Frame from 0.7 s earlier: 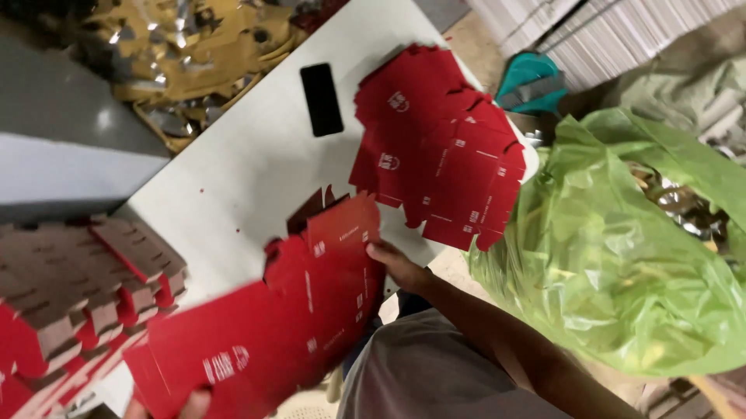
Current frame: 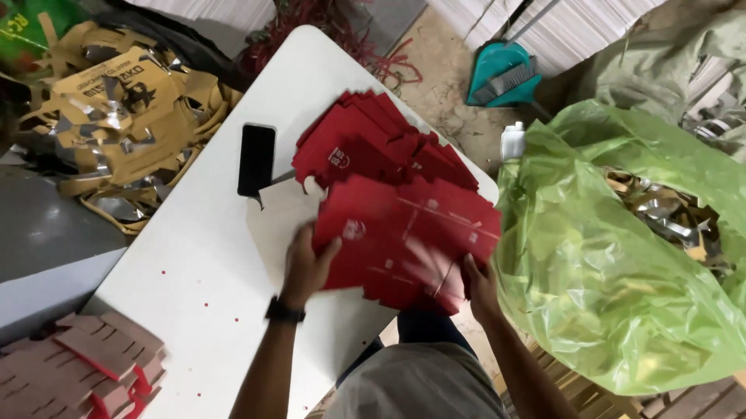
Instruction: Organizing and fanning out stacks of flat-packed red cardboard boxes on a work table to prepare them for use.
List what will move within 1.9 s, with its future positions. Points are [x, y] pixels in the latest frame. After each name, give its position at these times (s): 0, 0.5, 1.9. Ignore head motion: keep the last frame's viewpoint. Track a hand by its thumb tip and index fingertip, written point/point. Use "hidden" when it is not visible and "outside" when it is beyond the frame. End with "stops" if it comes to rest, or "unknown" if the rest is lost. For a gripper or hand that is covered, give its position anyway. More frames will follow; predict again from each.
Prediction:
bundle of flat red cardboard boxes: [404, 242] [526, 296] [400, 203]
left hand: [341, 238]/[321, 223] [506, 367]/[488, 358] [344, 157]/[322, 123]
right hand: [468, 255]/[468, 268] [500, 274]/[499, 285] [452, 254]/[448, 254]

